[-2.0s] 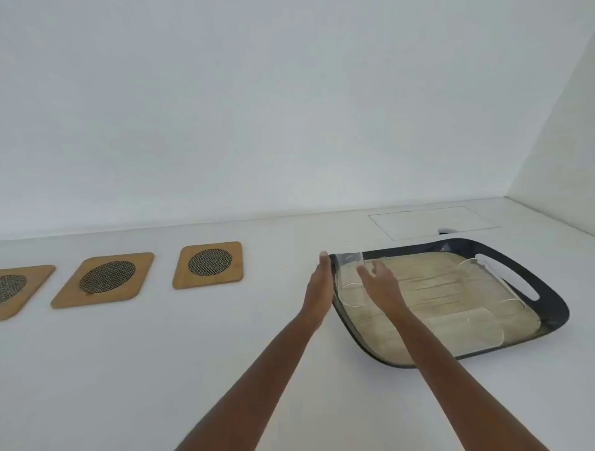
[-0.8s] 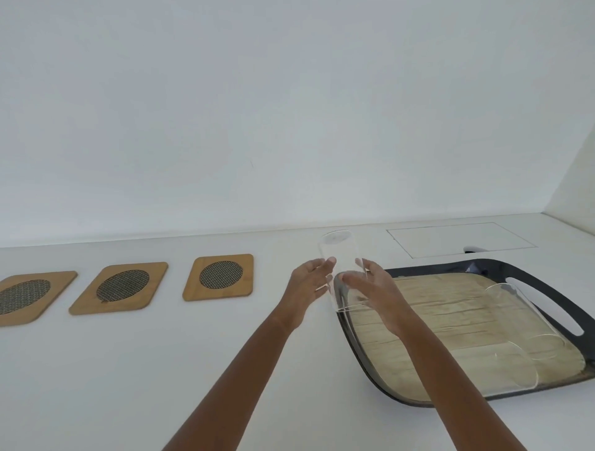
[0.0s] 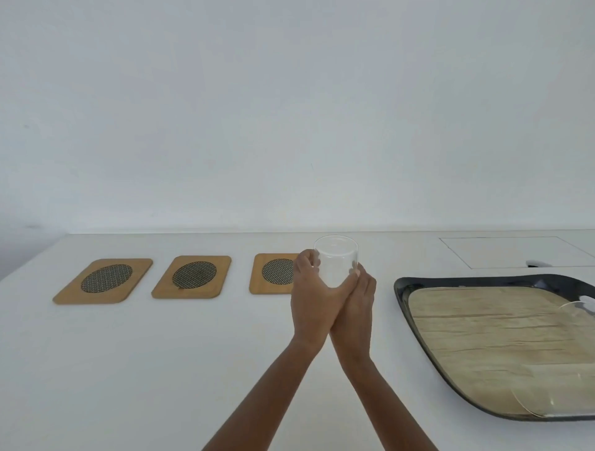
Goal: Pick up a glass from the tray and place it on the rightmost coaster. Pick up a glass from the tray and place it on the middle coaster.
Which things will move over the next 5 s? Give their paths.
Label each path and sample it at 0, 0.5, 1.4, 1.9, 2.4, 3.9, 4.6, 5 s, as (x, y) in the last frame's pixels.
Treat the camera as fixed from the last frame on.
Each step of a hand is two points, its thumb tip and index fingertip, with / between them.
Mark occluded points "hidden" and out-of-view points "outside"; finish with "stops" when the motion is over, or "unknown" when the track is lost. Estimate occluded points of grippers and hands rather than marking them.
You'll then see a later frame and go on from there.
clear drinking glass: (336, 264) (314, 254) (289, 245) (285, 248) stops
clear drinking glass: (556, 390) (556, 390) (556, 390) (556, 390) (556, 390) (556, 390) (556, 390) (543, 388)
left hand: (355, 269)/(317, 253) (272, 278)/(254, 254) (263, 292)/(247, 271) (258, 289)/(257, 272) (258, 288)/(257, 272) (265, 315)/(252, 295) (508, 359)/(488, 318) (580, 411)/(533, 348)
right hand: (324, 288)/(354, 260) (298, 262)/(319, 241) (278, 254)/(295, 236) (270, 251)/(296, 241) (270, 254)/(294, 244) (324, 324)/(344, 301) (493, 338)/(508, 316) (554, 364)/(558, 344)

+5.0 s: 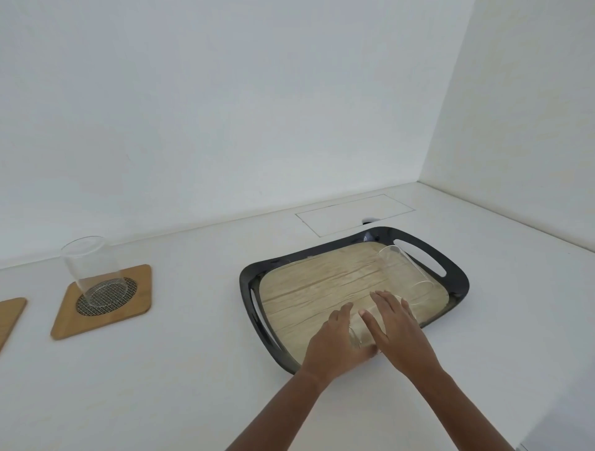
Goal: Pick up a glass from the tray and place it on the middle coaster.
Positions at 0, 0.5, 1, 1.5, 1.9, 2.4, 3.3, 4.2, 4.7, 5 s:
clear drinking glass: (374, 325) (338, 300) (272, 269) (162, 281) (87, 297) (27, 320) outside outside outside outside
left hand: (381, 343)/(352, 299) (340, 287)/(327, 286) (266, 252)/(248, 243) (153, 277)/(134, 259) (76, 301)/(50, 280) outside outside outside stops
right hand: (362, 310)/(367, 290) (349, 317)/(349, 278) (255, 298)/(280, 249) (121, 321)/(152, 270) (25, 337)/(68, 289) outside/(13, 310) outside outside outside outside

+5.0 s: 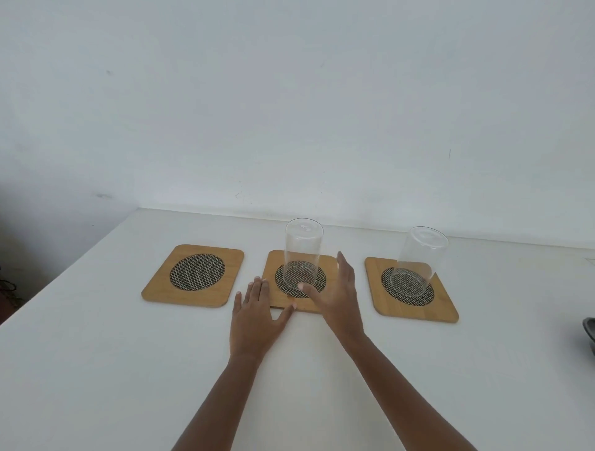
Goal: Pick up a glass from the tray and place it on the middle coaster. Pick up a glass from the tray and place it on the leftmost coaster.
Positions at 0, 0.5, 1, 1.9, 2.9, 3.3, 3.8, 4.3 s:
left hand: (292, 300)/(264, 274) (294, 318)/(274, 290) (360, 357)/(329, 322) outside outside outside outside outside/(578, 306)
right hand: (298, 285)/(339, 251) (377, 348)/(400, 315) (423, 375)/(430, 342) outside outside outside outside outside

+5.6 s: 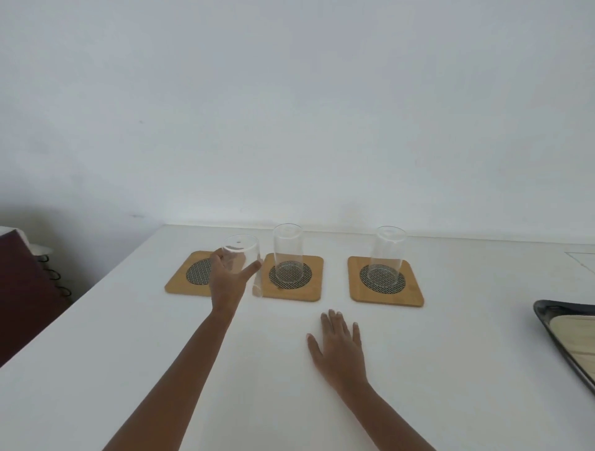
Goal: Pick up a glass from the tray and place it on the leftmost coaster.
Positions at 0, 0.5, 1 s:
clear drinking glass: (244, 268) (201, 249) (202, 245)
left hand: (260, 261)/(233, 252) (216, 242)/(192, 237) (216, 241)/(193, 236)
right hand: (310, 332)/(324, 309) (311, 320)/(326, 298) (310, 320)/(325, 293)

